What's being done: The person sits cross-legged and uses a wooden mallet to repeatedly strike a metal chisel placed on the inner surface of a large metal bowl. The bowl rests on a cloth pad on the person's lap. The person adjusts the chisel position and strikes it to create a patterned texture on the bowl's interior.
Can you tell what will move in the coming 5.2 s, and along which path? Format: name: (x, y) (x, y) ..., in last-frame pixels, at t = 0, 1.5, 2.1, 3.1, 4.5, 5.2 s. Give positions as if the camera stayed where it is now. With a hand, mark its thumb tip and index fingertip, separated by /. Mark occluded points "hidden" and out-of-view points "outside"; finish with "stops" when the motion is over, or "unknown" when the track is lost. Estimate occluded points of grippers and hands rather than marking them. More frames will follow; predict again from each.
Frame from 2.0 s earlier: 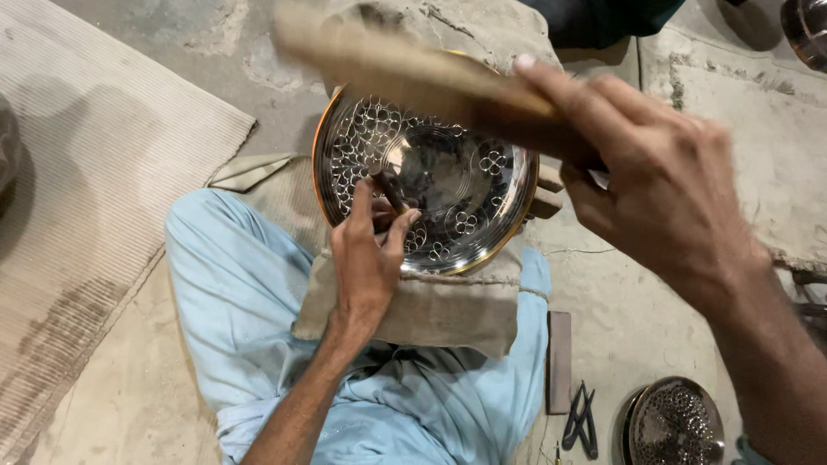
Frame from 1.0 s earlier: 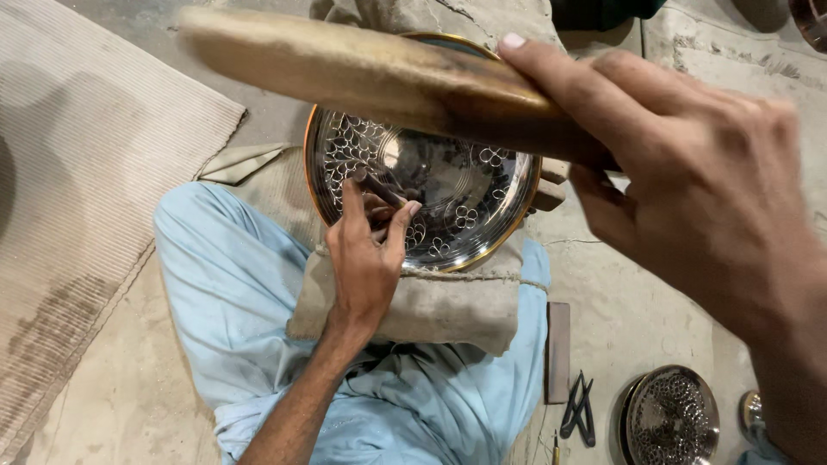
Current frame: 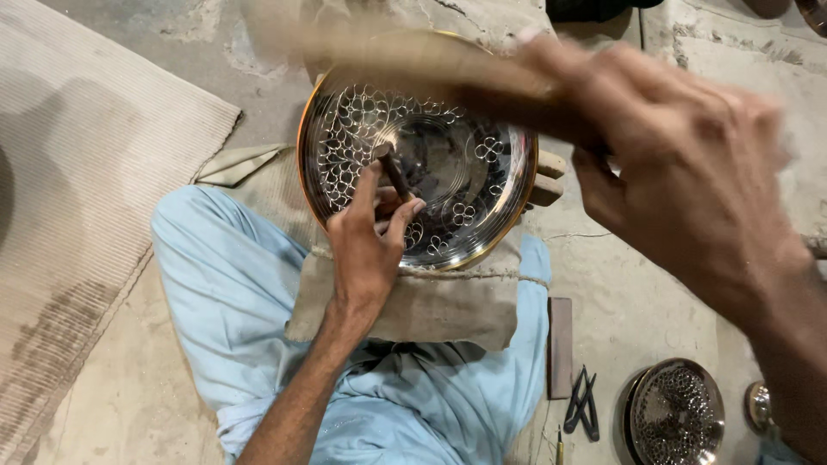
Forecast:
wooden mallet stick: (523, 97) (616, 212) (595, 273) (600, 267) (583, 291) (571, 279)
small dark metal chisel: (395, 176) (448, 175) (476, 217) (469, 214) (480, 239) (474, 226)
left hand: (416, 203)/(392, 166) (438, 201)/(463, 158) (444, 224)/(493, 205) (438, 215)/(485, 197) (439, 207)/(500, 222) (444, 210)/(488, 210)
right hand: (580, 129)/(528, 64) (617, 246)/(640, 207) (564, 298)/(599, 269) (567, 290)/(584, 267) (546, 295)/(568, 289) (545, 303)/(564, 283)

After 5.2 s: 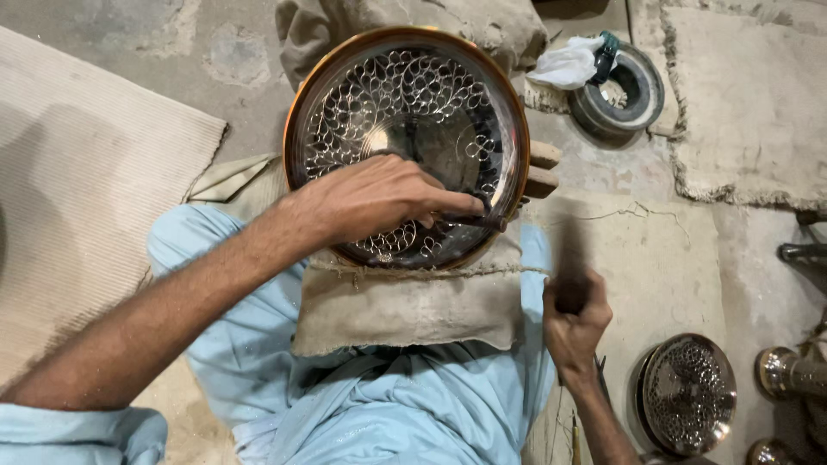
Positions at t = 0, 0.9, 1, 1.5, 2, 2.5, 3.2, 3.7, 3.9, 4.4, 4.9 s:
wooden mallet stick: (571, 265) (624, 178) (578, 182) (581, 210) (625, 249) (618, 240) (590, 201) (567, 246) (584, 246) (585, 250) (662, 293)
small dark metal chisel: (468, 220) (428, 172) (427, 173) (440, 182) (458, 216) (452, 197) (441, 192) (447, 209) (453, 210) (452, 210) (400, 157)
left hand: (436, 206)/(480, 202) (412, 205)/(429, 152) (413, 205)/(431, 156) (421, 207)/(449, 161) (433, 224)/(478, 201) (424, 215)/(461, 181) (424, 218)/(449, 161) (431, 225)/(472, 191) (430, 224)/(471, 197) (428, 221)/(471, 192) (392, 195)/(398, 140)
right hand: (547, 290)/(564, 269) (602, 215)/(628, 165) (612, 211)/(611, 158) (609, 251)/(605, 187) (564, 280)/(595, 247) (566, 273)/(588, 243) (594, 242)/(614, 200) (586, 285)/(593, 245) (583, 280)/(599, 248) (577, 270)/(587, 251) (572, 308)/(592, 299)

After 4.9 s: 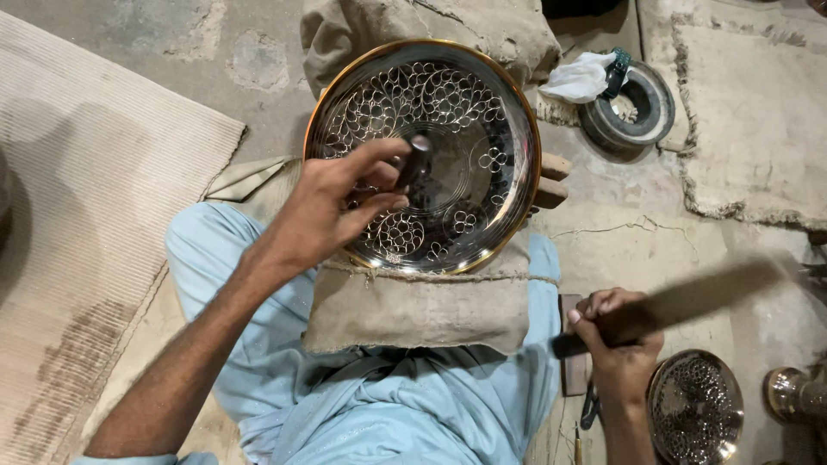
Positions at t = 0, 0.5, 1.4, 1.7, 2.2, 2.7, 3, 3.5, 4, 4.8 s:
wooden mallet stick: (665, 307) (611, 254) (614, 205) (562, 161) (484, 128) (484, 119) (512, 129) (514, 121) (552, 141) (473, 131)
small dark metal chisel: (411, 168) (394, 176) (374, 210) (371, 218) (371, 221) (374, 218) (376, 216) (378, 216) (380, 220) (380, 224)
left hand: (401, 205)/(409, 151) (401, 219)/(384, 154) (399, 230)/(364, 191) (399, 230)/(361, 199) (397, 229)/(366, 210) (400, 231)/(368, 206) (399, 234)/(367, 198) (403, 236)/(380, 209) (407, 237)/(371, 205) (407, 236)/(369, 209)
right hand: (575, 319)/(596, 311) (574, 311)/(581, 295) (573, 264)/(591, 232) (562, 225)/(586, 163) (520, 161)/(474, 90) (519, 131)/(459, 90) (516, 151)/(467, 93) (528, 151)/(486, 88) (549, 141)/(483, 113) (503, 149)/(441, 101)

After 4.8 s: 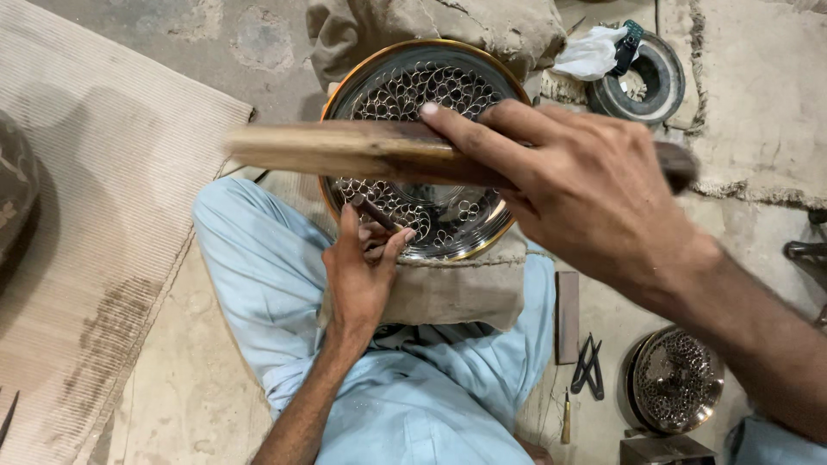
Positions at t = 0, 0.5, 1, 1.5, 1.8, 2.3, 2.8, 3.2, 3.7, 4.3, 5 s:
wooden mallet stick: (465, 155) (480, 132) (558, 159) (574, 169) (574, 174) (565, 154) (568, 161) (532, 142) (566, 160) (601, 188) (580, 308)
small dark metal chisel: (380, 218) (387, 208) (398, 211) (421, 197) (415, 198) (392, 206) (396, 209) (395, 209) (414, 203) (447, 207) (484, 246)
left hand: (405, 229)/(370, 203) (410, 228)/(387, 208) (416, 228)/(392, 197) (422, 227)/(414, 179) (419, 228)/(406, 180) (413, 227)/(388, 188) (420, 223)/(392, 204) (421, 226)/(386, 186) (427, 227)/(403, 186) (444, 228)/(454, 186) (449, 242)/(493, 231)
right hand: (493, 171)/(437, 127) (511, 160)/(472, 91) (557, 160)/(494, 125) (580, 184)/(546, 138) (591, 194)/(559, 148) (570, 166)/(516, 126) (569, 159)/(508, 134) (551, 159)/(508, 110) (578, 173)/(533, 127) (595, 236)/(607, 175) (566, 312)/(592, 283)

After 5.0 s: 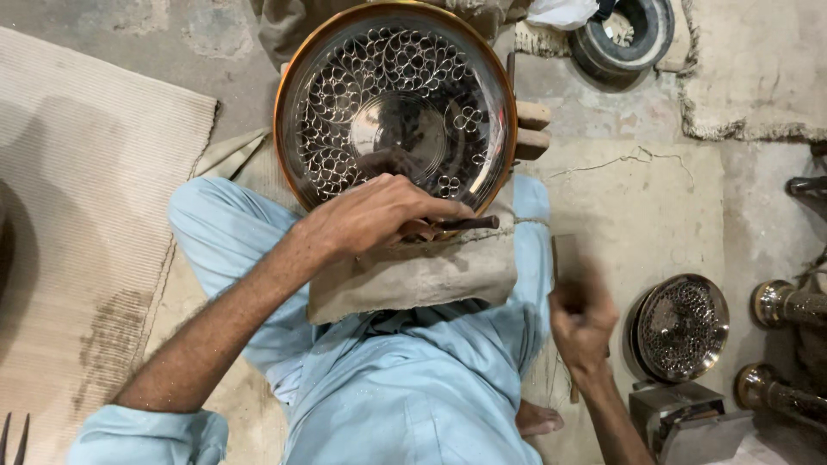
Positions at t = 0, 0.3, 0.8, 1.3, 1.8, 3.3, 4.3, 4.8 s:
wooden mallet stick: (575, 278) (559, 271) (563, 277) (580, 269) (592, 274) (581, 256) (559, 183) (492, 112)
small dark metal chisel: (463, 223) (465, 222) (465, 233) (460, 225) (457, 220) (463, 214) (381, 172) (376, 176)
left hand: (426, 224)/(471, 207) (430, 230)/(471, 211) (437, 222)/(473, 219) (425, 219)/(467, 209) (419, 215)/(465, 202) (433, 209)/(470, 199) (399, 197)/(375, 153) (398, 193)/(368, 158)
right hand: (562, 283)/(585, 250) (559, 302)/(585, 254) (546, 297)/(571, 270) (549, 291)/(572, 257) (544, 285)/(574, 251) (556, 278)/(569, 259) (563, 237)/(583, 185) (546, 136)/(519, 72)

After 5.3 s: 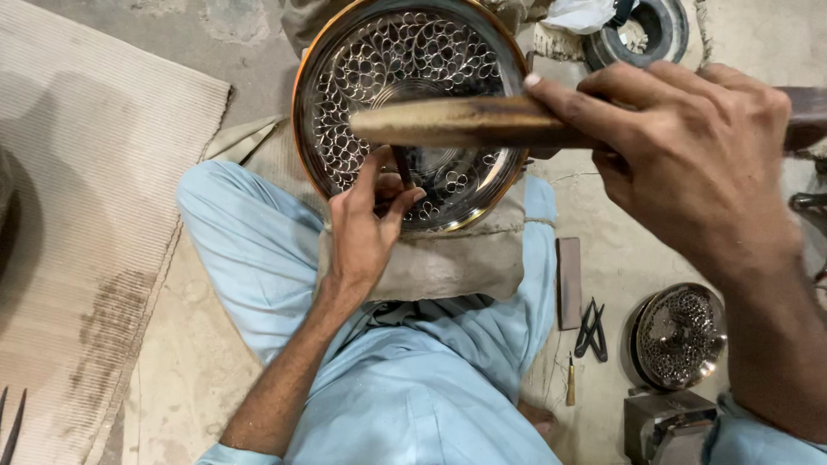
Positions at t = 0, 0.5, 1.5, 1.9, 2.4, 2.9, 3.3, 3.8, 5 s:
wooden mallet stick: (581, 121) (580, 156) (574, 266) (544, 248) (565, 174) (558, 109) (581, 132) (538, 111) (589, 162)
small dark metal chisel: (403, 168) (427, 168) (468, 214) (464, 215) (384, 168) (387, 173) (388, 178) (382, 186) (426, 171)
left hand: (419, 191)/(398, 146) (420, 194)/(426, 146) (435, 205)/(472, 198) (431, 222)/(476, 205) (405, 198)/(377, 151) (405, 200)/(378, 154) (407, 205)/(375, 162) (409, 203)/(362, 159) (427, 204)/(418, 153)
right hand: (589, 129)/(546, 89) (607, 181)/(588, 129) (557, 280)/(572, 256) (553, 284)/(566, 241) (582, 211)/(592, 159) (569, 126)/(530, 80) (579, 123)/(526, 106) (554, 122)/(518, 77) (600, 185)/(580, 133)

